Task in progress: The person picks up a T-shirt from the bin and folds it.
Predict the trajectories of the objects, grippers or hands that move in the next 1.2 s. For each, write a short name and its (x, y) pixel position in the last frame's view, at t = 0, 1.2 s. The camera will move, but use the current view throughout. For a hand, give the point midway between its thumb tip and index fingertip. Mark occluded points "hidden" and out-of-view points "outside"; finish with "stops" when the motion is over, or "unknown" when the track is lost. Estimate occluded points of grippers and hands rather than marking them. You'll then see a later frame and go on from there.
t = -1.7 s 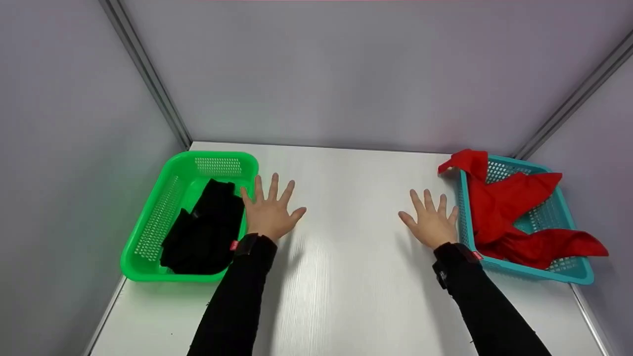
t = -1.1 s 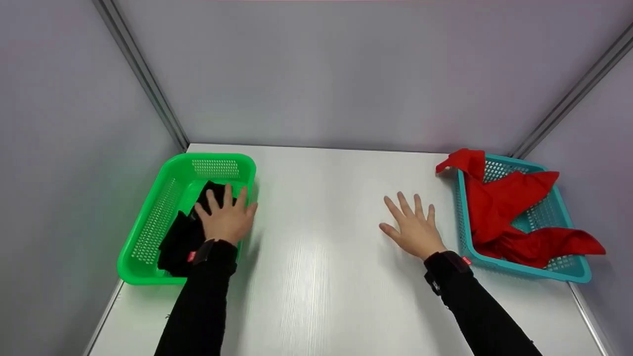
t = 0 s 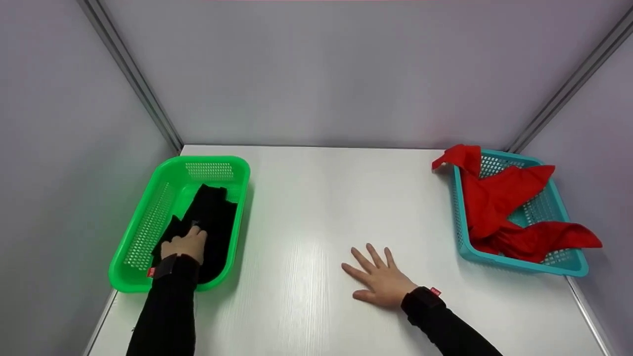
black T-shirt: (203, 227) (297, 145)
left hand: (200, 249) (277, 137)

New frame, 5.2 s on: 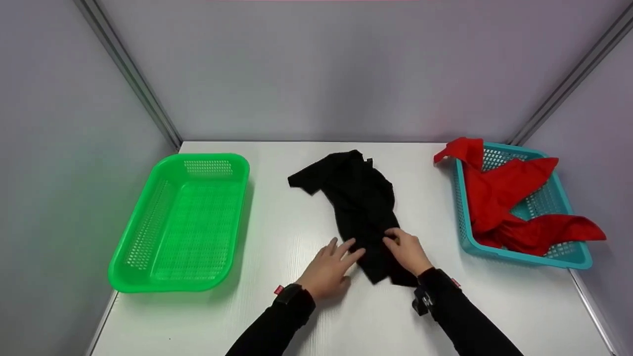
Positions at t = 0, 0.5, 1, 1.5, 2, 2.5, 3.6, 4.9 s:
black T-shirt: (363, 210) (352, 218) (340, 221) (330, 219) (320, 206) (321, 202) (347, 219) (351, 212)
left hand: (354, 263) (336, 262) (265, 224) (336, 258) (279, 239) (292, 247) (304, 254) (268, 242)
right hand: (383, 237) (380, 245) (386, 246) (365, 255) (374, 238) (385, 244) (408, 239) (409, 277)

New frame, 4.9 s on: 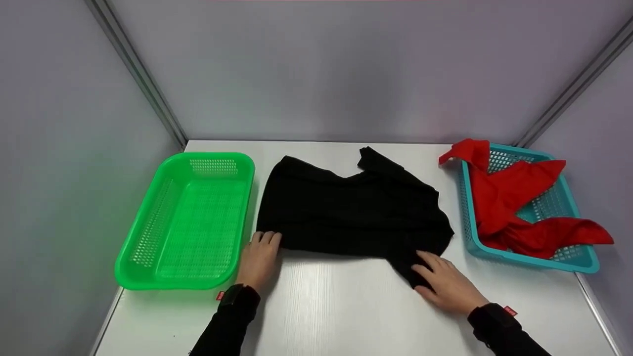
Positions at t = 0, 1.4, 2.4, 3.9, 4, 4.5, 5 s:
black T-shirt: (356, 213) (366, 229) (359, 231) (355, 245) stops
left hand: (273, 242) (276, 229) (290, 244) (284, 249) (283, 247) (281, 242) (277, 244)
right hand: (413, 279) (451, 221) (409, 246) (408, 237) (408, 235) (397, 231) (411, 213)

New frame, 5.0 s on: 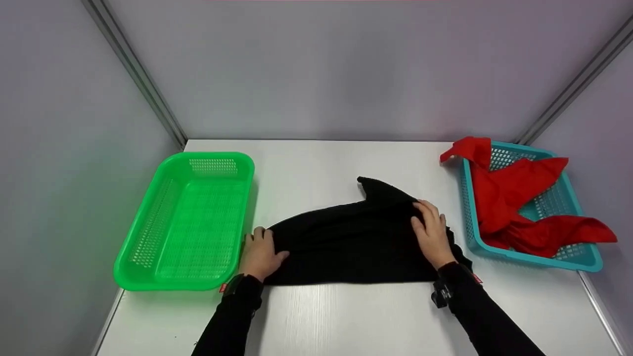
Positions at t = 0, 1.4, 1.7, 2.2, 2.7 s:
left hand: (277, 244) (269, 238) (270, 236) (280, 231) (266, 195)
right hand: (411, 211) (402, 222) (399, 227) (391, 226) (430, 175)

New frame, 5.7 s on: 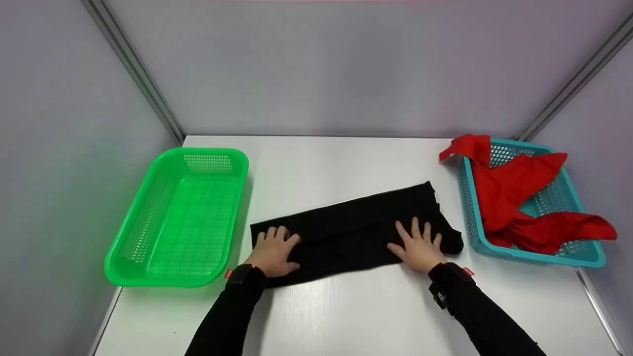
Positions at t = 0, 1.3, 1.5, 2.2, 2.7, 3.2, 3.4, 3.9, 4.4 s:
black T-shirt: (356, 234) (351, 226) (357, 222) (359, 210) (360, 202) (357, 200) (350, 200) (350, 198) (350, 204)
left hand: (298, 255) (331, 255) (328, 256) (320, 245) (325, 251) (314, 259) (314, 263) (325, 255) (336, 246)
right hand: (393, 234) (357, 238) (378, 224) (341, 257) (355, 240) (343, 260) (352, 256) (380, 245) (383, 247)

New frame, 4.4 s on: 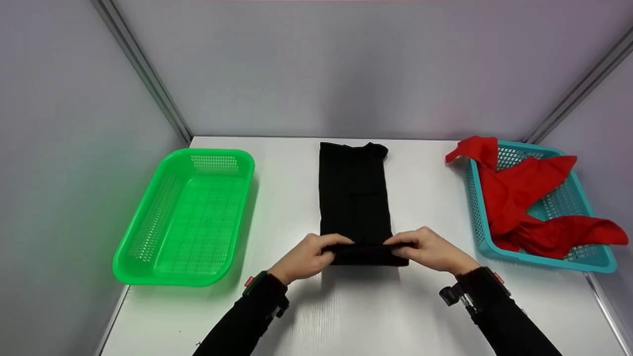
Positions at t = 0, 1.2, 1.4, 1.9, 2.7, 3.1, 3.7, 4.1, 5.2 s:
black T-shirt: (355, 206) (355, 209) (355, 208) (355, 208) (355, 217) (358, 237) (354, 237) (353, 241) (354, 244)
left hand: (341, 248) (328, 228) (329, 258) (318, 256) (318, 228) (316, 218) (315, 203) (312, 228) (317, 243)
right hand: (388, 249) (380, 231) (379, 257) (389, 255) (402, 225) (396, 214) (390, 200) (390, 222) (389, 248)

